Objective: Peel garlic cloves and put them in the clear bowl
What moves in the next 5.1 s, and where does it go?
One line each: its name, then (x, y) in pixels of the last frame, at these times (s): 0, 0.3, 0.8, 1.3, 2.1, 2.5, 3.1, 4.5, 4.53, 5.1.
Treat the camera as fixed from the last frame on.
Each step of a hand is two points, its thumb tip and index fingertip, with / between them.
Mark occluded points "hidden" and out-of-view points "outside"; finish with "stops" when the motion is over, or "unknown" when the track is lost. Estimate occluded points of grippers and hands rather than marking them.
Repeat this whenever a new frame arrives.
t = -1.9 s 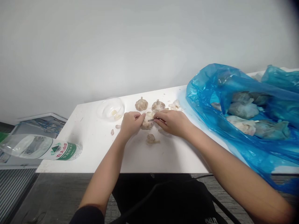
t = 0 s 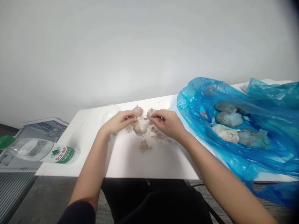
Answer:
metal tweezers: (147, 119) (148, 128) (146, 131) (160, 118) (148, 122) (142, 126) stops
left hand: (137, 119)/(135, 123) (134, 124)/(134, 128) (138, 135)/(134, 128) (137, 131)/(134, 127) (132, 125)/(132, 127) (135, 127)/(135, 129) stops
right hand: (152, 119)/(151, 120) (149, 129)/(148, 129) (148, 131)/(148, 131) (161, 118)/(160, 119) (150, 122)/(150, 123) (144, 127)/(144, 127) stops

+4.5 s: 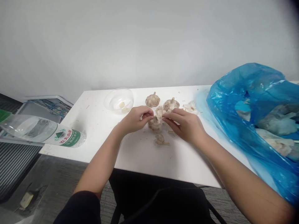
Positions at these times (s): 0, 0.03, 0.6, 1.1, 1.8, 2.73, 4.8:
metal tweezers: (161, 118) (161, 118) (161, 116) (160, 116) (167, 110) (167, 133) hidden
pale garlic bulb: (155, 123) (155, 123) (156, 124) (155, 123) (156, 123) (170, 80) hidden
left hand: (152, 117)/(152, 119) (152, 117)/(152, 119) (151, 117)/(152, 120) (151, 117)/(152, 119) (151, 118)/(151, 118) (169, 71)/(168, 74) (262, 86)/(264, 89)
right hand: (165, 119)/(163, 119) (165, 119)/(163, 119) (166, 118)/(164, 118) (166, 117)/(163, 118) (172, 112)/(169, 112) (173, 130)/(171, 132) unknown

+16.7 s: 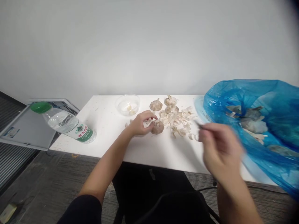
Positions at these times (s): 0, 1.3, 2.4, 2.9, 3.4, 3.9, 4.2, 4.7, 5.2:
metal tweezers: (199, 125) (163, 126) (171, 119) (163, 127) (161, 124) (160, 125) (161, 124) (161, 123) (167, 119)
left hand: (154, 125)/(158, 121) (159, 122)/(160, 122) stops
right hand: (189, 132)/(183, 129) (166, 128)/(167, 131) (174, 121)/(175, 124) (167, 128)/(169, 132) (170, 126)/(170, 132) (168, 126)/(168, 130) (170, 125)/(168, 130) (167, 125)/(167, 129) (171, 121)/(172, 124)

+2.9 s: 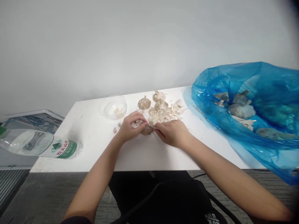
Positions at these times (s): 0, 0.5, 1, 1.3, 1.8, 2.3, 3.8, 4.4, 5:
metal tweezers: (153, 127) (151, 124) (150, 125) (150, 124) (151, 123) (157, 117) (152, 125) (149, 126) (151, 122)
right hand: (157, 128)/(161, 131) (160, 125)/(161, 131) (158, 126)/(159, 129) (160, 125)/(159, 130) (157, 125)/(158, 128) (160, 119)/(162, 122) (157, 125)/(161, 127) (154, 126)/(159, 132) (155, 122)/(159, 128)

